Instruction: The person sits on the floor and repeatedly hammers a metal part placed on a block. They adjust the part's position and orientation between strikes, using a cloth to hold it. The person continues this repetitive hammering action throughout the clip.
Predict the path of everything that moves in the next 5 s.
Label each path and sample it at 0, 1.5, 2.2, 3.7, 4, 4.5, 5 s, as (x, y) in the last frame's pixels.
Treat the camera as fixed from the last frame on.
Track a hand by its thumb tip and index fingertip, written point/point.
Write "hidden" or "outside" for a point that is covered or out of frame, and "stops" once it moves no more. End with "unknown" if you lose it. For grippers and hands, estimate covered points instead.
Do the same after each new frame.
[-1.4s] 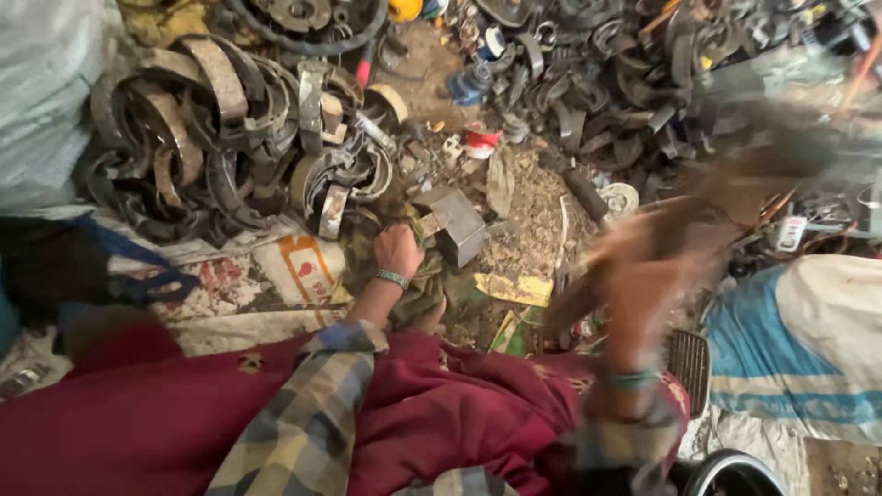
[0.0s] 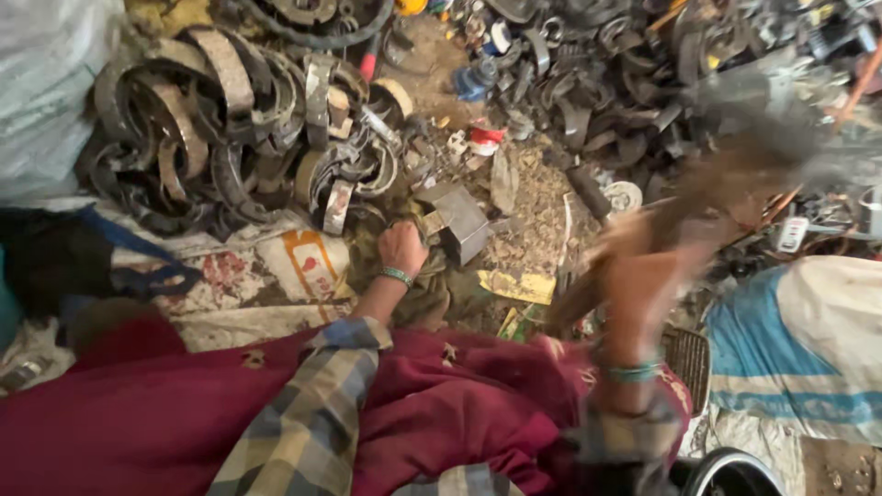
wooden-handled sledge hammer: (696, 204) (724, 198) (651, 214) (720, 220) (535, 245) (766, 256) (506, 264)
right hand: (624, 233)/(674, 226) (631, 221)/(678, 206) (581, 241)/(609, 232) (622, 253)/(649, 243) (502, 273)/(520, 255) (641, 248)/(668, 238) (495, 304)/(514, 292)

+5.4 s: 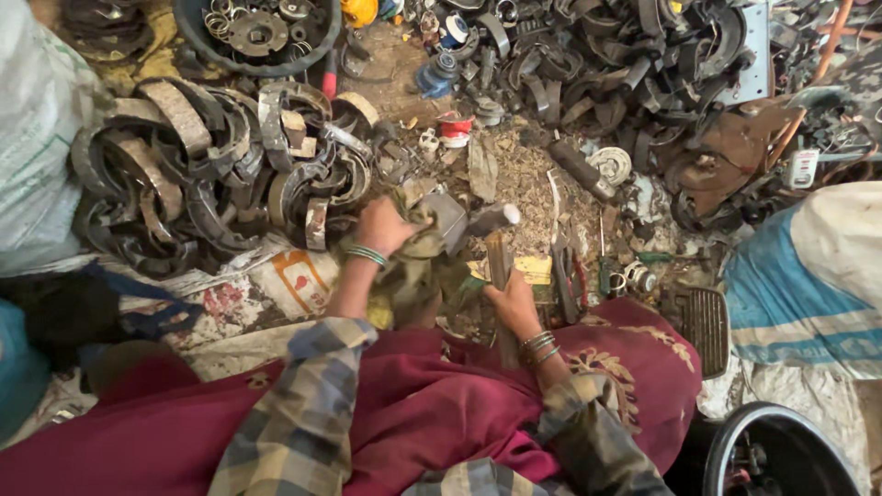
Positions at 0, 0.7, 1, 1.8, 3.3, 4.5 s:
wooden-handled sledge hammer: (498, 252) (497, 232) (556, 226) (717, 230) (501, 258) (577, 229)
olive green cloth: (413, 265) (420, 248) (416, 247) (416, 250) (385, 273) (405, 287)
curved metal brake shoe: (413, 204) (416, 207) (408, 207) (412, 211) (409, 219) (418, 233)
left hand: (430, 225)/(399, 215) (428, 229)/(407, 218) (427, 233)/(407, 221) (425, 241)/(409, 224) (413, 251)/(406, 244) (421, 252)/(397, 251)
right hand: (487, 288)/(504, 279) (490, 273)/(519, 242) (523, 275)/(549, 253) (587, 260)/(605, 250) (487, 299)/(505, 282) (517, 258)/(549, 243)

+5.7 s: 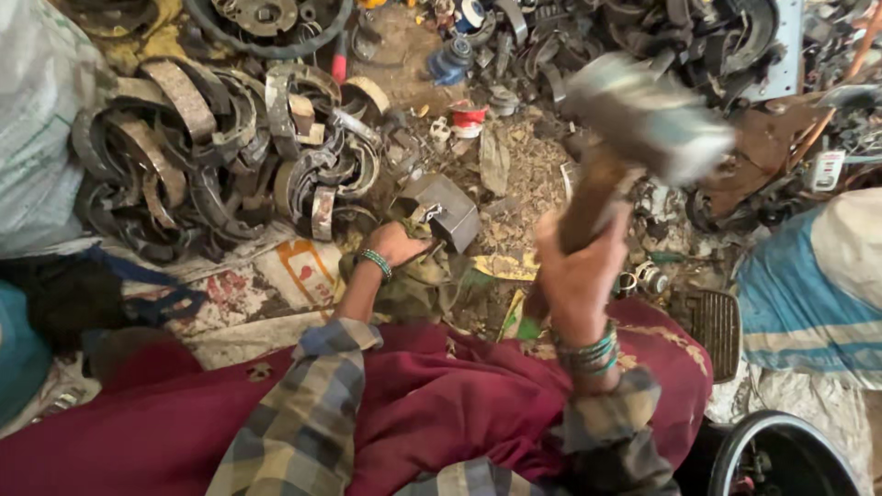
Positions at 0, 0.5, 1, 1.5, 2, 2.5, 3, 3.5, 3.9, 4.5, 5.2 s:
wooden-handled sledge hammer: (609, 172) (517, 216) (473, 243) (551, 204) (518, 259) (517, 249) stops
olive green cloth: (413, 276) (415, 268) (414, 280) (420, 268) (424, 270) (429, 281) (424, 276) (406, 279) (416, 279) (412, 269) (438, 304)
curved metal brake shoe: (423, 218) (422, 214) (419, 229) (425, 216) (424, 216) (462, 244) (453, 237) (430, 232) (444, 238) hidden hidden
left hand: (430, 244)/(405, 241) (431, 243)/(404, 238) (435, 244)/(403, 239) (434, 243)/(405, 239) (440, 241)/(419, 230) (458, 276)/(461, 256) (454, 266)/(452, 253) (430, 268)/(423, 250) (441, 269)/(444, 255) (422, 267)/(425, 254) (430, 273)/(429, 254)
right hand: (546, 227)/(575, 212) (499, 260)/(522, 244) (470, 273)/(491, 254) (509, 244)/(537, 222) (502, 275)/(507, 279) (488, 260)/(493, 233) (487, 257)/(480, 245) (442, 175)/(468, 115) (449, 252)/(450, 220) outside (425, 274)/(413, 239)

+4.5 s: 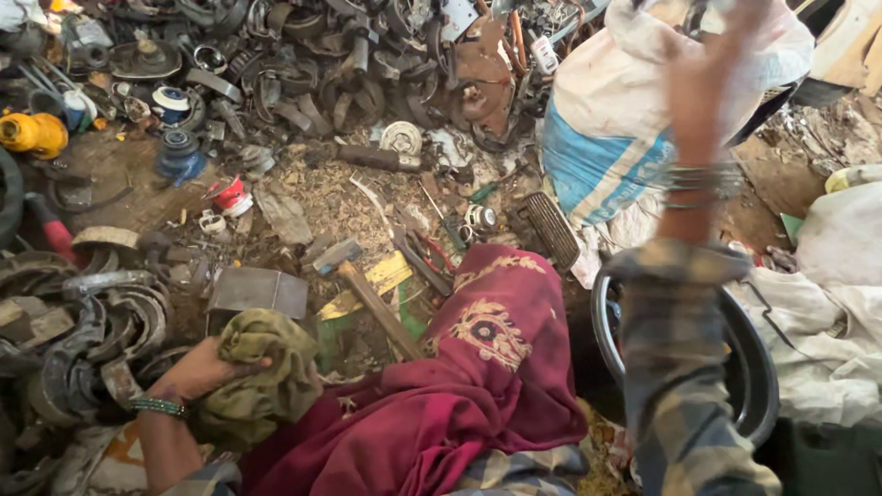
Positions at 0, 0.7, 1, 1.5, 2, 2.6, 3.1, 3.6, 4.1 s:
olive green cloth: (262, 375) (333, 370) (323, 363) (318, 355) (295, 357) (259, 328) (299, 327) (257, 316) (273, 296)
curved metal brake shoe: outside outside outside outside (271, 306) (311, 270) (304, 283) (269, 286) (312, 262)
left hand: (267, 367)/(268, 350) (304, 351)/(294, 333) (321, 347)/(306, 338) (318, 348)/(303, 341) (297, 358)/(279, 350) (277, 335)/(259, 303) (293, 305)/(296, 273) (263, 308)/(249, 271) (268, 287)/(208, 253)
right hand: (645, 56)/(698, 5) (251, 386)/(216, 362) (11, 360)/(3, 329) outside (305, 306)/(280, 289) (345, 260)/(334, 256) (304, 305)/(344, 244) (309, 300)/(305, 268) (317, 282)/(317, 256)

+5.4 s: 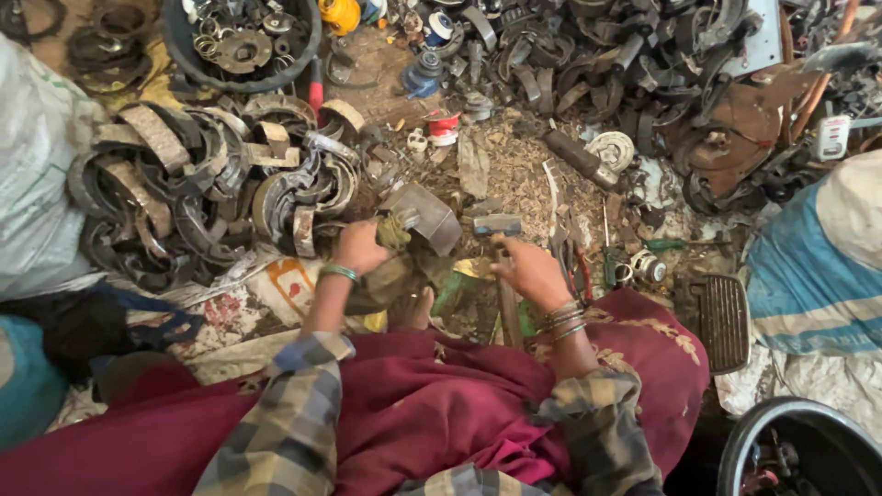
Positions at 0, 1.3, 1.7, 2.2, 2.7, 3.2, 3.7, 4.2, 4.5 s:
wooden-handled sledge hammer: (503, 269) (583, 187) (457, 236) (620, 162) (649, 128) (512, 195) (559, 180) (477, 219) (682, 151)
olive green cloth: (389, 265) (393, 274) (414, 272) (408, 269) (413, 273) (412, 267) (408, 274) (418, 268) (411, 272)
left hand: (396, 247)/(383, 231) (408, 255)/(394, 232) (402, 249)/(396, 233) (401, 245)/(397, 235) (405, 248)/(401, 238) (405, 240)/(400, 230) (414, 257)/(395, 235) (405, 244)/(392, 228) (405, 244)/(399, 233)
right hand: (495, 266)/(502, 243) (505, 229)/(536, 210) (444, 261)/(466, 241) (496, 189)/(522, 173) (554, 160)/(610, 139) (495, 232)/(506, 236) (507, 226)/(515, 202) (463, 233)/(472, 244) (526, 193)/(517, 194)

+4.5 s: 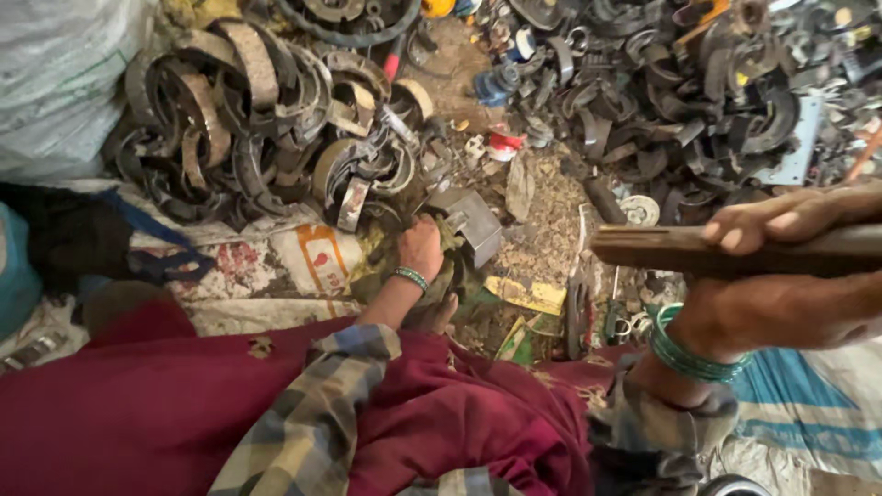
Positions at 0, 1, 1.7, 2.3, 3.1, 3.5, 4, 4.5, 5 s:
wooden-handled sledge hammer: (799, 248) (515, 222) (536, 240) (535, 240) (543, 238) (789, 240) (629, 216) (519, 236) (770, 244)
right hand: (635, 240)/(613, 236) (511, 239)/(515, 259) (529, 247)/(526, 265) (517, 236)/(525, 243) (535, 247)/(527, 257) (761, 235)/(719, 210) (620, 243)/(600, 249) (514, 265)/(516, 278) (683, 247)/(642, 228)

